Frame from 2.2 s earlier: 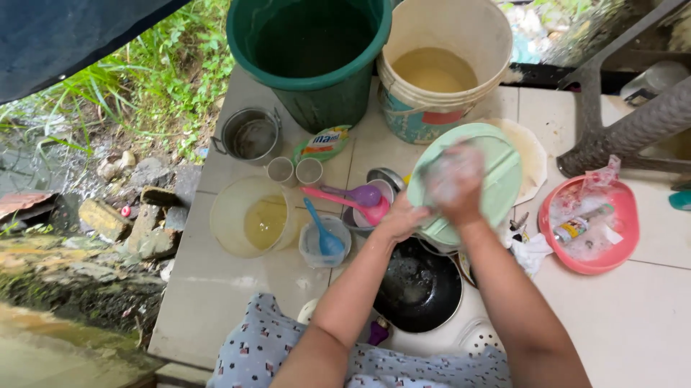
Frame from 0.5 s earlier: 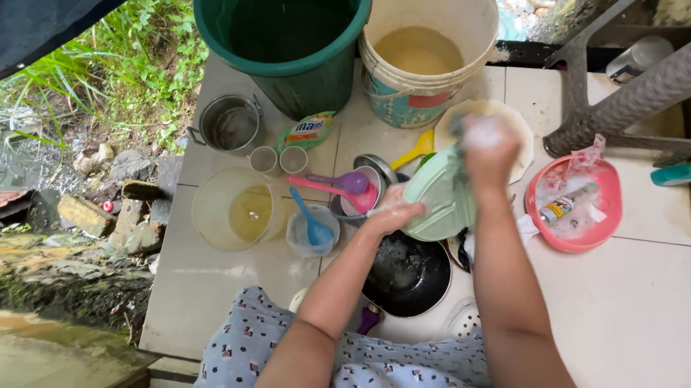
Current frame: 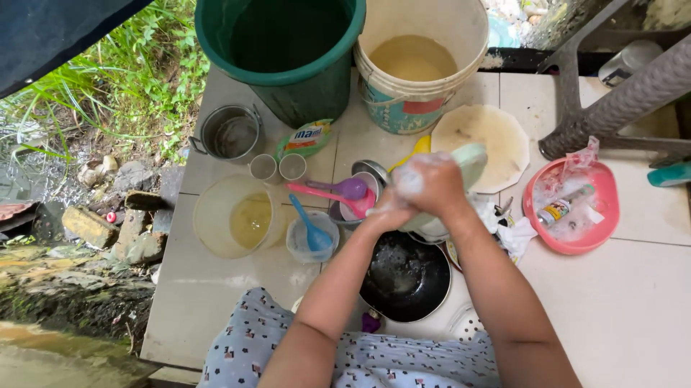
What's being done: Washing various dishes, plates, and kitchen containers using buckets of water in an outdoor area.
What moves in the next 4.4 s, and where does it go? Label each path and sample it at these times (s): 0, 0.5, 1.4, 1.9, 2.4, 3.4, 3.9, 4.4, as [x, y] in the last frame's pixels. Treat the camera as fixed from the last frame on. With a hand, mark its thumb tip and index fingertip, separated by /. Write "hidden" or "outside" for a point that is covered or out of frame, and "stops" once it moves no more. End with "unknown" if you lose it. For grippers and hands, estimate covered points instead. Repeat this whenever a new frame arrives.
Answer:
light green divided plate: [462, 167] [442, 183] [444, 179] [429, 190] [423, 184] [407, 143] [389, 139] [350, 175]
soapy green scouring pad: [408, 181] [439, 141] [488, 138] [437, 157] [454, 142] [459, 176] [440, 179] [440, 215]
left hand: [423, 207]/[425, 190] [410, 197]/[413, 181] [415, 203]/[418, 181] [427, 210]/[424, 195] [422, 210]/[415, 201] [381, 184]/[380, 169] [360, 171]/[359, 161] [372, 196]/[380, 171]
right hand: [399, 174]/[409, 171] [440, 149]/[439, 129] [493, 125]/[491, 118] [441, 155]/[439, 152] [460, 126]/[459, 125] [444, 166]/[450, 164] [449, 177]/[445, 172] [443, 204]/[441, 200]

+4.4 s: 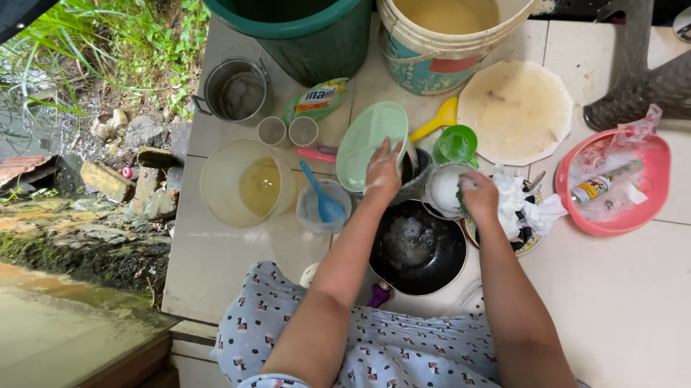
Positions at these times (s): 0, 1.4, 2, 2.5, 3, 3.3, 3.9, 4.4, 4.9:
light green divided plate: [370, 145] [365, 128] stops
soapy green scouring pad: [464, 191] [448, 191] [448, 191] [434, 185] [417, 177] [405, 169] [460, 146] [404, 165] [411, 161]
small clear plastic container: hidden [509, 171] [463, 137] [438, 159] [429, 157] [419, 162] [438, 163] [417, 161] [422, 159]
left hand: [392, 168]/[402, 142] [387, 163]/[374, 151] [418, 150]/[416, 137] [418, 152]/[427, 146] [415, 139]/[431, 143] [403, 150]/[421, 141] [418, 142]/[434, 145] [391, 140]/[417, 136] [396, 138]/[425, 137]
right hand: [468, 179]/[466, 174] [480, 145]/[478, 144] [496, 140]/[492, 138] [439, 203]/[443, 197] [420, 170]/[424, 155] [400, 168]/[408, 152] [474, 128]/[460, 132] [403, 171]/[404, 147] [411, 170]/[415, 147]

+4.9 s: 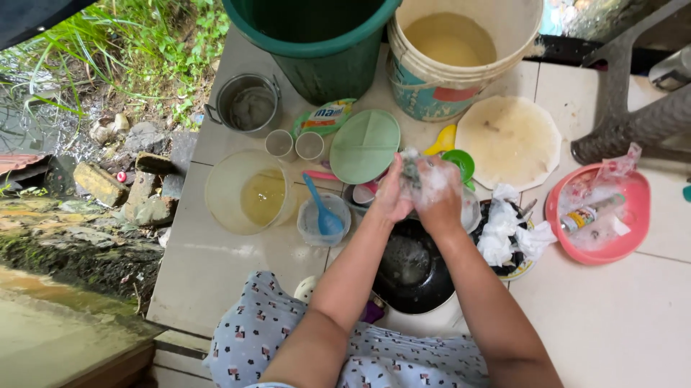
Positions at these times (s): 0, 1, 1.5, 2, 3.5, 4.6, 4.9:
soapy green scouring pad: [411, 172] [419, 178] [431, 160] [451, 156] [442, 213] hidden hidden
small clear plastic container: [421, 172] [426, 162] [423, 189] [430, 189] [364, 180] [368, 185] [368, 185]
white polygonal cutting board: [507, 143] [507, 143] [507, 143] [507, 143] [512, 135] [558, 148] [503, 180]
left hand: [397, 150]/[425, 152] [407, 149]/[420, 157] [408, 161]/[419, 164] [408, 157]/[419, 167] [386, 169]/[383, 162] [447, 180]/[459, 186] [439, 189]/[450, 181]
right hand: [410, 181]/[416, 160] [414, 177]/[416, 164] [422, 164]/[425, 152] [438, 148]/[445, 147] [487, 182]/[493, 169] [563, 186]/[561, 185] [527, 236]/[520, 228]

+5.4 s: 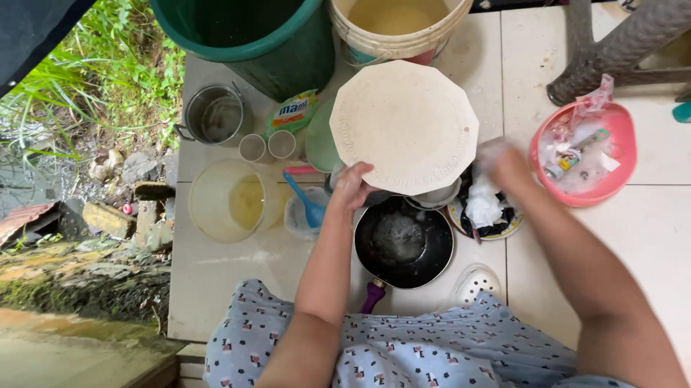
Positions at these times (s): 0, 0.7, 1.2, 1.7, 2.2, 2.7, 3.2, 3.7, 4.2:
soapy green scouring pad: hidden [427, 189] [468, 117] [437, 127] [382, 155] [423, 102] [440, 120] [457, 91] [460, 104]
white polygonal cutting board: [404, 127] [355, 128] [411, 125] [450, 151] [453, 157] [453, 162] [411, 125] [439, 139] [422, 139]
left hand: [370, 166]/[373, 152] [327, 175]/[328, 159] [369, 174]/[377, 153] [408, 191]/[408, 176] [405, 193]/[409, 186] [408, 195]/[416, 187] [385, 179]/[386, 161] [399, 189]/[401, 177] [383, 181]/[385, 160]
right hand: [484, 160]/[481, 155] [437, 183]/[439, 182] [505, 101]/[484, 89] [430, 132]/[431, 122] [386, 158]/[375, 149] [400, 114]/[399, 107] [436, 124]/[437, 103] [455, 102]/[462, 80] [464, 106]/[468, 87]

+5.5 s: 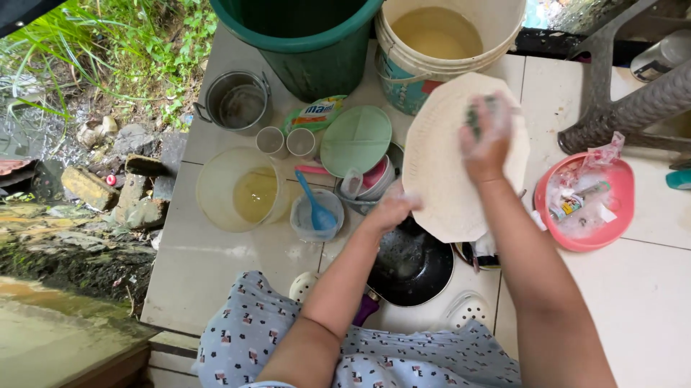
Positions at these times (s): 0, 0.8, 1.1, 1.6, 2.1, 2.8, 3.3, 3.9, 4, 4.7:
soapy green scouring pad: [478, 116] [586, 143] [504, 148] [429, 173] [408, 128] [540, 171] [426, 146] [414, 150] [458, 106] [427, 119]
white polygonal cutting board: [465, 157] [462, 157] [463, 148] [479, 182] [477, 171] [455, 147] [444, 153] [454, 152] [464, 158] [463, 162]
left hand: [419, 205]/[421, 176] [380, 176]/[393, 160] [403, 171]/[403, 159] [422, 189]/[426, 176] [410, 174]/[414, 167] [395, 185]/[399, 165] [404, 177]/[412, 172] [412, 197]/[422, 183] [416, 206]/[425, 191] [414, 195]/[417, 187]
right hand: [462, 129]/[474, 99] [542, 168]/[555, 130] [484, 146]/[500, 132] [452, 148]/[456, 148] [394, 139]/[393, 124] [530, 154]/[533, 140] [418, 163]/[417, 137] [424, 163]/[415, 134] [451, 124]/[444, 102] [421, 122]/[422, 110]

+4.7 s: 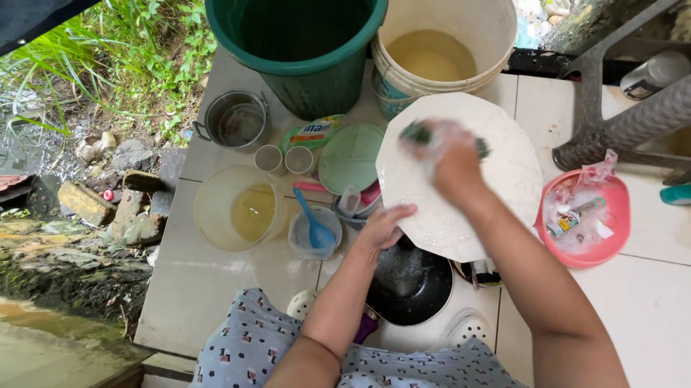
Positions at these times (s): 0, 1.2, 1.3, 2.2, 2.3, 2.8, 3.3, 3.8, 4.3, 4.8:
soapy green scouring pad: [421, 136] hidden hidden [443, 131] [389, 173] [405, 151] [409, 167] [415, 166] [418, 155] [426, 158]
white polygonal cutting board: [459, 177] [449, 156] [449, 142] [446, 146] [448, 149] [468, 157] [476, 168] [473, 173] [474, 171] [477, 181]
left hand: [411, 210]/[414, 202] [390, 189]/[392, 169] [378, 172]/[382, 162] [402, 200]/[406, 189] [398, 195]/[402, 182] [404, 202]/[403, 174] [411, 208]/[410, 177] [411, 208]/[410, 175] [412, 209]/[411, 179] [412, 211]/[415, 180]
right hand: [415, 139]/[416, 127] [523, 168]/[507, 143] [503, 177]/[506, 135] [434, 146]/[433, 122] [396, 189]/[389, 166] [411, 163]/[396, 153] [407, 168]/[404, 160] [421, 172]/[406, 159] [420, 170]/[404, 155] [427, 175]/[409, 162]

